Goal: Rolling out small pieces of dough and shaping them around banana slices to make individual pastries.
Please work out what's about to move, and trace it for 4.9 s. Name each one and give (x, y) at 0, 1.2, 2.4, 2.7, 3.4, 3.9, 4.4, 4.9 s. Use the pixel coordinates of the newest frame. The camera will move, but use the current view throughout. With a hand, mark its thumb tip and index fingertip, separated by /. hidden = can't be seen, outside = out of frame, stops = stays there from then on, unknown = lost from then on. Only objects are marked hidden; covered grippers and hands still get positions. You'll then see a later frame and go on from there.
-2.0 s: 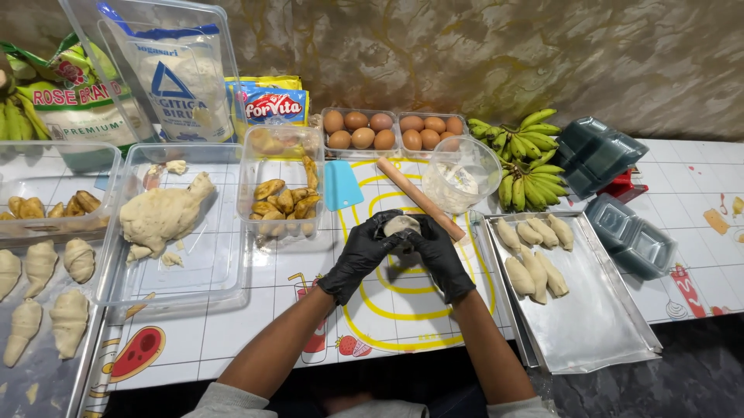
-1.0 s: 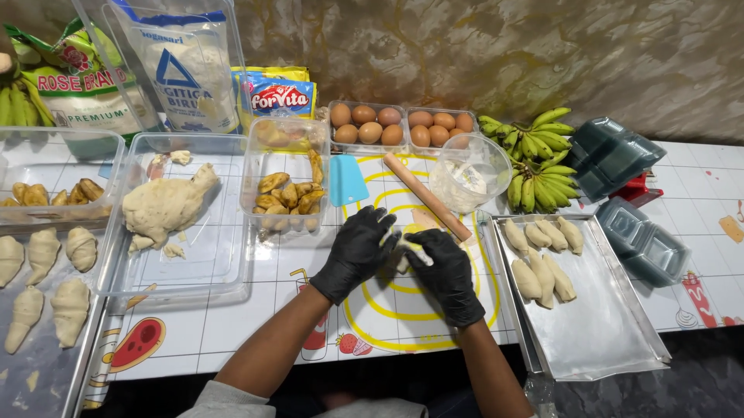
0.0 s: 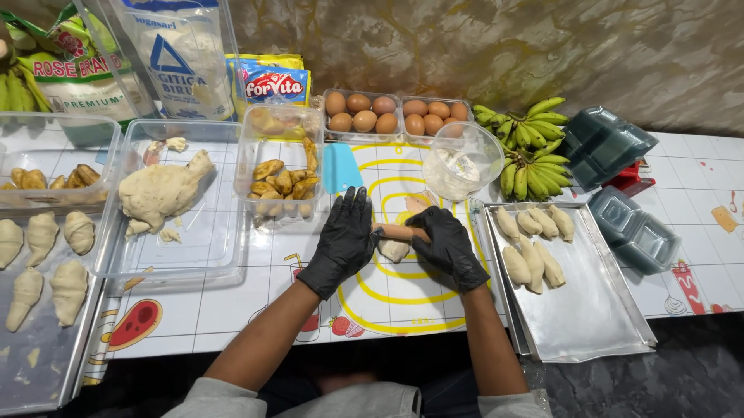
wooden rolling pin: (396, 232) (387, 230) (387, 226) (385, 222) (384, 218) stops
left hand: (382, 230)/(373, 197) (391, 238)/(365, 190) (403, 313)/(397, 257) (402, 314)/(397, 258) (403, 297)/(398, 248) (391, 242)/(374, 193) (396, 288)/(391, 252) (396, 307)/(389, 256)
right hand: (405, 235)/(413, 212) (404, 213)/(409, 185) (404, 204)/(407, 180) (402, 205)/(406, 179) (397, 196)/(406, 173) (396, 191)/(401, 164) (395, 193)/(398, 167) (395, 197)/(402, 171)

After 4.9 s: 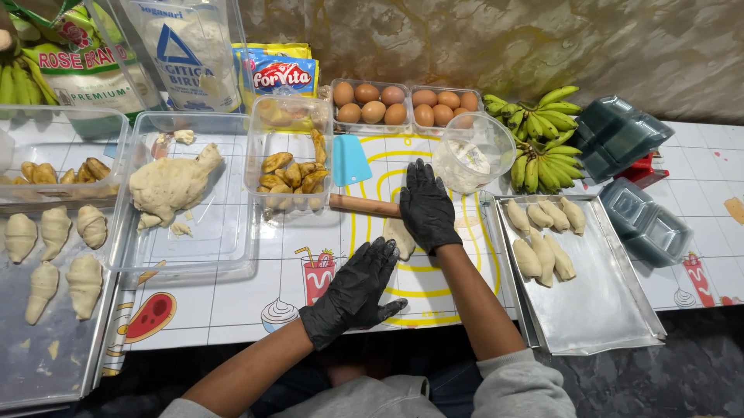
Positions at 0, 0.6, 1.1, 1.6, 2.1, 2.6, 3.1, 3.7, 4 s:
wooden rolling pin: (389, 209) (390, 215) (388, 225) (392, 200) (402, 201) (394, 221) (393, 232) (393, 233) (389, 217)
left hand: (405, 303)/(398, 252) (399, 310)/(396, 257) (398, 308)/(396, 256) (399, 311)/(395, 257) (392, 283)/(389, 249) (391, 230)/(370, 190) (395, 260)/(370, 210) (387, 253)/(369, 206) (407, 283)/(400, 243)
right hand: (403, 192)/(411, 165) (400, 201)/(411, 174) (398, 219)/(411, 190) (403, 175)/(413, 151) (415, 213)/(413, 197) (406, 213)/(410, 186) (407, 227)/(420, 194) (407, 238)/(411, 212) (398, 229)/(401, 211)

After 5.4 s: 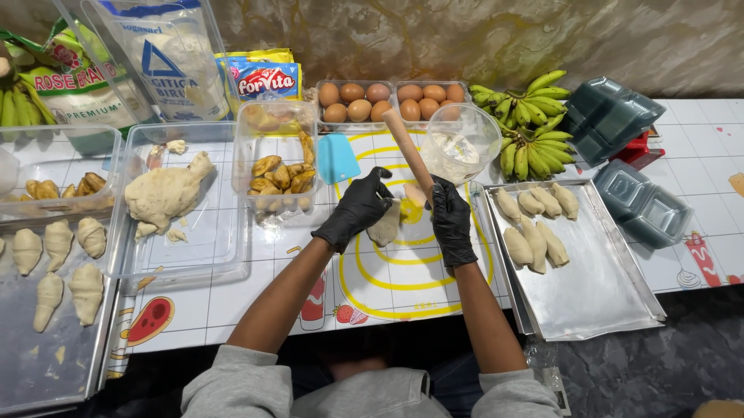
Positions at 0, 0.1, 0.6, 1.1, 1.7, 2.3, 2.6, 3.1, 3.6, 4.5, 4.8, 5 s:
small piece of dough: (385, 225) (385, 225) (385, 229) (390, 232) (389, 198) (392, 223) (389, 219) (384, 233) (386, 230) (386, 224) stops
wooden rolling pin: (418, 168) (422, 169) (421, 171) (419, 172) (428, 167) (415, 184) (393, 229) (392, 224) (392, 222) (390, 206) (387, 202) (387, 194)
left hand: (388, 201)/(390, 180) (389, 192)/(396, 166) (387, 215)/(389, 198) (398, 212)/(394, 209) (388, 182)/(388, 179) (397, 266)/(395, 247) (402, 279)/(391, 255) (410, 289)/(399, 252) (414, 297)/(398, 252) stops
right hand: (429, 186)/(429, 186) (434, 185)/(429, 186) (435, 186)/(430, 190) (437, 184)/(431, 189) (435, 187)/(434, 187) (415, 191)/(423, 176) (406, 244)/(404, 220) (390, 206)/(395, 177) (397, 204)/(399, 173) (390, 180)/(396, 147) (384, 180)/(388, 149) (386, 168)/(392, 137)

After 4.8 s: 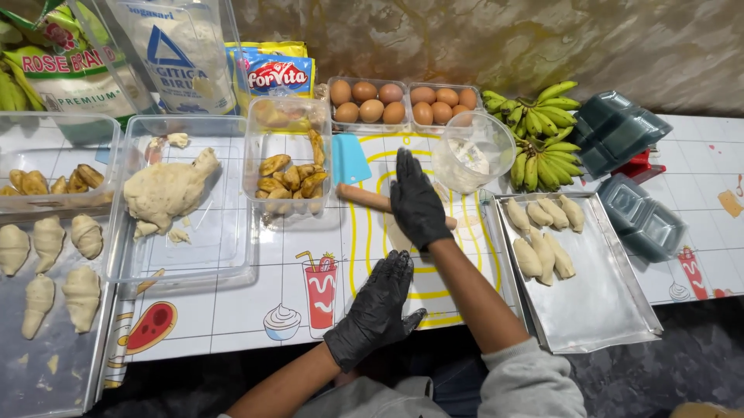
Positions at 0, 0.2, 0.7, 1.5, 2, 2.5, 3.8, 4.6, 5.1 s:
wooden rolling pin: (396, 207) (397, 198) (394, 190) (395, 180) (403, 185) (398, 234) (394, 188) (385, 192) (387, 185)
right hand: (394, 184)/(401, 152) (397, 171)/(405, 140) (393, 162)/(404, 133) (396, 166)/(401, 160) (416, 195)/(409, 176) (382, 217)/(389, 181) (371, 145)/(388, 110) (349, 182)/(361, 142) (347, 174)/(359, 132)

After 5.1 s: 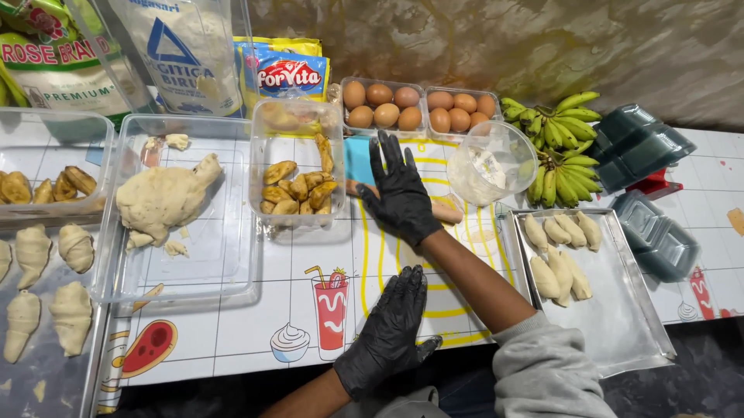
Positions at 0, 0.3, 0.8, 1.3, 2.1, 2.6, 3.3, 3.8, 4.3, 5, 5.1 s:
small piece of dough: (407, 236) (410, 227) (411, 225) (414, 220) (406, 215) (399, 221) (400, 219) (423, 217) (447, 198) (419, 227) (425, 220)
wooden rolling pin: (403, 202) (403, 185) (404, 179) (409, 166) (460, 185) (467, 253) (480, 252) stops
left hand: (440, 335)/(426, 281) (441, 334)/(427, 281) (441, 333)/(427, 278) (439, 329)/(427, 280) (409, 209)/(394, 184) (401, 188)/(387, 162) (415, 178)/(413, 170) (430, 210)/(429, 206) (466, 171)/(474, 168) (426, 256)/(431, 246) (432, 236)/(432, 226)
right hand: (358, 186)/(373, 141) (366, 160)/(378, 117) (363, 157)/(373, 114) (403, 121)/(400, 98) (463, 217)/(480, 185) (466, 270)/(496, 257) (450, 235)/(460, 213) (409, 223)/(417, 204) (448, 179)/(451, 170) (424, 264)/(429, 244) (418, 264)/(431, 237)

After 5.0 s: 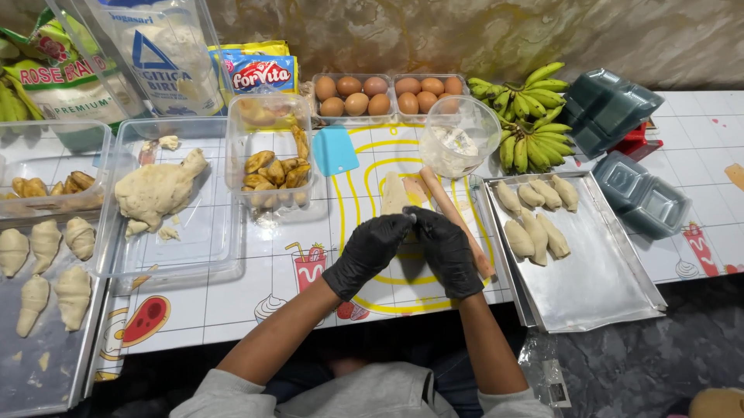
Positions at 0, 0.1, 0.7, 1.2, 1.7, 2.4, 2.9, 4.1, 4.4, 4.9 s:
small piece of dough: (395, 203) (399, 195) (390, 195) (384, 217) (385, 221) (383, 220) (380, 217) (382, 224) stops
wooden rolling pin: (456, 223) (456, 223) (456, 223) (456, 223) (455, 218) (388, 253) (385, 238) (382, 194) (383, 194) (381, 187)
left hand: (404, 229)/(409, 220) (406, 209)/(406, 199) (399, 212)/(399, 207) (400, 287)/(396, 271) (402, 303)/(393, 261) (379, 284)/(368, 244) (409, 308)/(393, 266) (404, 314)/(391, 266) stops
right hand: (403, 238)/(408, 219) (396, 238)/(409, 212) (394, 287)/(393, 262) (372, 243)/(361, 218) (426, 202)/(444, 175) (388, 260)/(375, 241) (378, 223)/(383, 190) (364, 185)/(375, 150) (363, 185)/(380, 150) (362, 173)/(376, 136)

